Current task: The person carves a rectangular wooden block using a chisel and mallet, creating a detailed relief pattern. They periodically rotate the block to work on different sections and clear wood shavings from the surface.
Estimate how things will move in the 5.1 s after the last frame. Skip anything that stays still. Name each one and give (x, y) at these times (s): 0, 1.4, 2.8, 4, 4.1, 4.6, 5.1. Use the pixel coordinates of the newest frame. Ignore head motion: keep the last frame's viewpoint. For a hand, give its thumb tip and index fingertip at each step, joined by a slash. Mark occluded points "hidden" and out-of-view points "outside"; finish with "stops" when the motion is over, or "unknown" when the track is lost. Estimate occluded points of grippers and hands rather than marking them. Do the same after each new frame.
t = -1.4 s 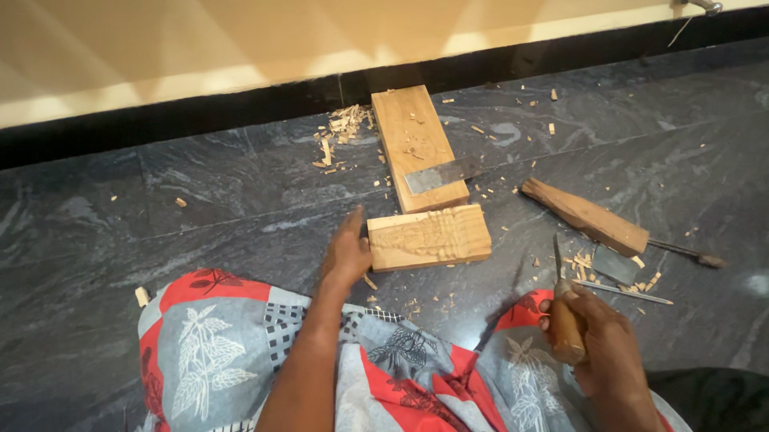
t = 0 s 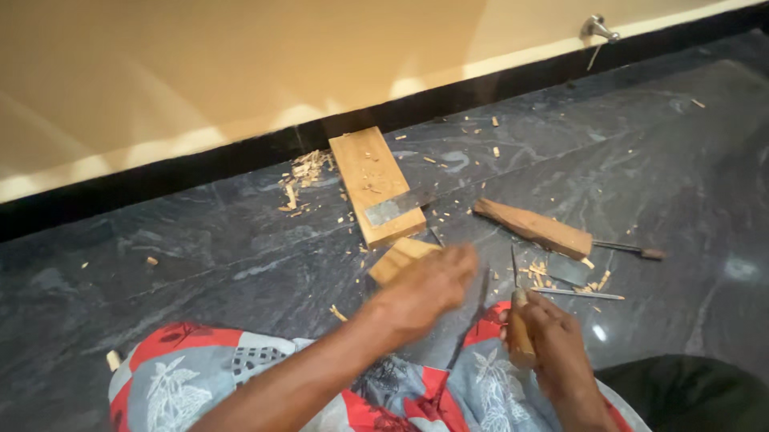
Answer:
carved wooden block: (406, 264) (379, 254) (398, 272) stops
metal file with wooden handle: (519, 310) (528, 307) (509, 300) (506, 297) stops
left hand: (445, 297)/(455, 285) (332, 220)/(343, 193) (367, 228)/(372, 217) stops
right hand: (525, 304)/(511, 297) (531, 302)/(519, 305) (508, 293)/(501, 294) (505, 293)/(502, 289) (503, 290)/(498, 292) (502, 290)/(495, 292) (501, 292)/(492, 295)

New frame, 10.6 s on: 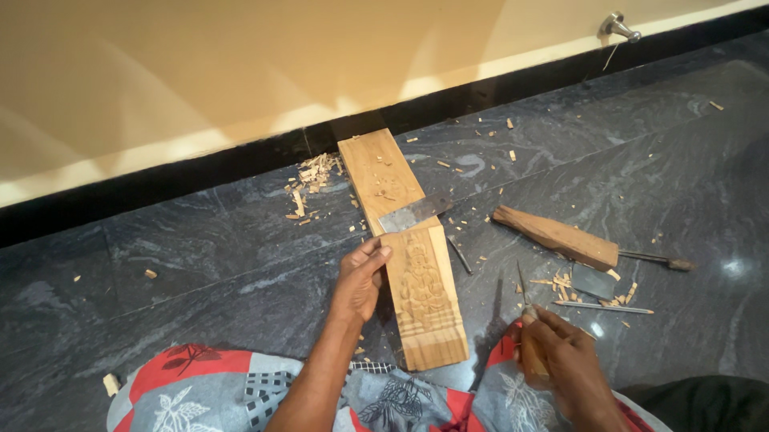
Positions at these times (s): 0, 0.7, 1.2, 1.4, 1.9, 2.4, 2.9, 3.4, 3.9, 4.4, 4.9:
carved wooden block: (424, 296) (428, 300) (428, 301) (426, 299) (424, 298) (428, 302) (427, 312) (425, 320) (421, 306) stops
metal file with wooden handle: (529, 323) (527, 322) (528, 323) (528, 323) (528, 324) (527, 323) (528, 323) (505, 322) (458, 322) (432, 311) (437, 308)
left hand: (389, 249)/(394, 238) (395, 254)/(402, 238) (395, 254)/(403, 239) (394, 254)/(400, 238) (390, 251)/(395, 239) (394, 253)/(402, 240) (390, 262)/(384, 268) (437, 326)/(378, 274) (439, 369)/(398, 289) (433, 344)/(402, 287) (432, 340)/(404, 288)
right hand: (528, 319)/(517, 314) (529, 322)/(521, 310) (526, 320)/(514, 317) (525, 320)/(515, 317) (527, 320)/(517, 314) (526, 319)/(517, 315) (525, 323)/(521, 313) (499, 334)/(503, 306) (459, 338)/(462, 303) (439, 346)/(434, 306) (439, 342)/(441, 304)

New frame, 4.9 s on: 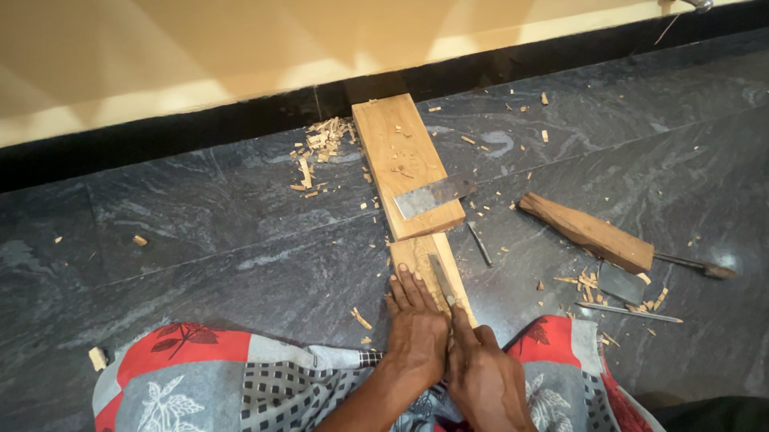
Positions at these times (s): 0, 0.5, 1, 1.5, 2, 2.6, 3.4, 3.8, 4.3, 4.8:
left hand: (445, 340)/(418, 282) (446, 342)/(425, 284) (446, 336)/(425, 283) (448, 340)/(424, 281) (443, 334)/(432, 286) (440, 334)/(429, 283) (438, 337)/(432, 289) (443, 336)/(436, 288) (448, 336)/(429, 283) (446, 350)/(427, 284)

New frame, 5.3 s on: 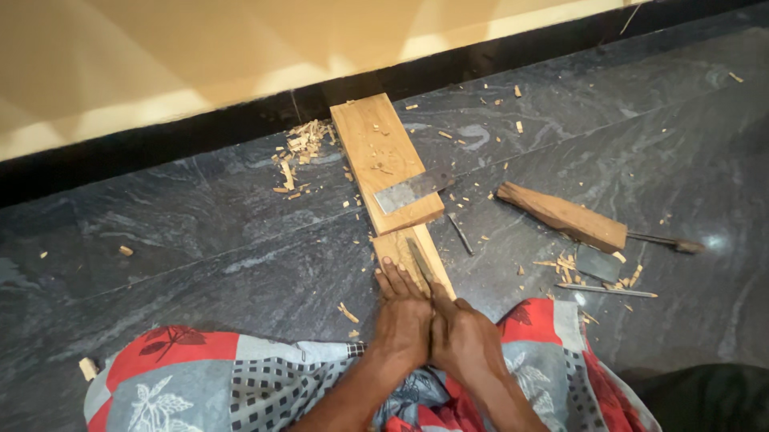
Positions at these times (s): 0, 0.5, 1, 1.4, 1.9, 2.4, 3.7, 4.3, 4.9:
left hand: (427, 323)/(411, 278) (427, 323)/(407, 276) (425, 322)/(415, 275) (423, 320)/(403, 271) (419, 326)/(403, 272) (424, 336)/(401, 272) (429, 324)/(409, 272) (426, 323)/(398, 264) (416, 321)/(409, 275)
right hand: (441, 318)/(437, 286) (438, 319)/(438, 287) (437, 323)/(436, 287) (437, 329)/(435, 287) (433, 321)/(432, 286) (432, 332)/(438, 286) (434, 316)/(436, 281) (423, 338)/(434, 286) (428, 320)/(427, 282)

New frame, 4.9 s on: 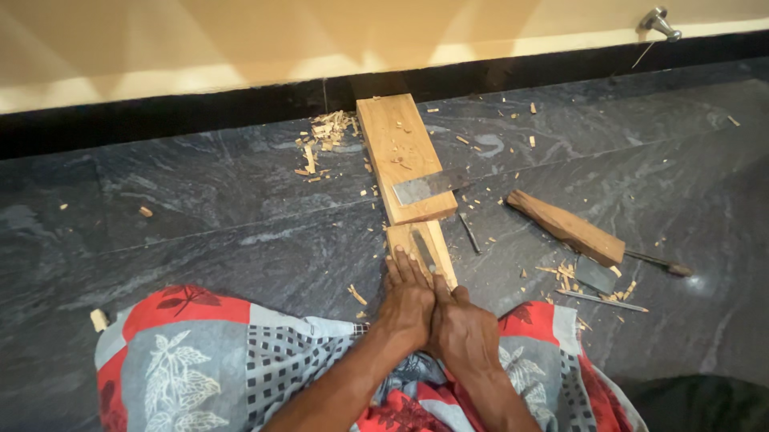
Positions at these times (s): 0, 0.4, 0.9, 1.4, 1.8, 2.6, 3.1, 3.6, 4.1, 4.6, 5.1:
left hand: (423, 314)/(420, 269) (431, 310)/(412, 259) (430, 311)/(413, 258) (428, 312)/(414, 258) (427, 317)/(418, 259) (429, 317)/(414, 257) (425, 319)/(417, 263) (432, 316)/(416, 261) (435, 322)/(417, 261) (437, 338)/(415, 260) (435, 311)/(421, 258)

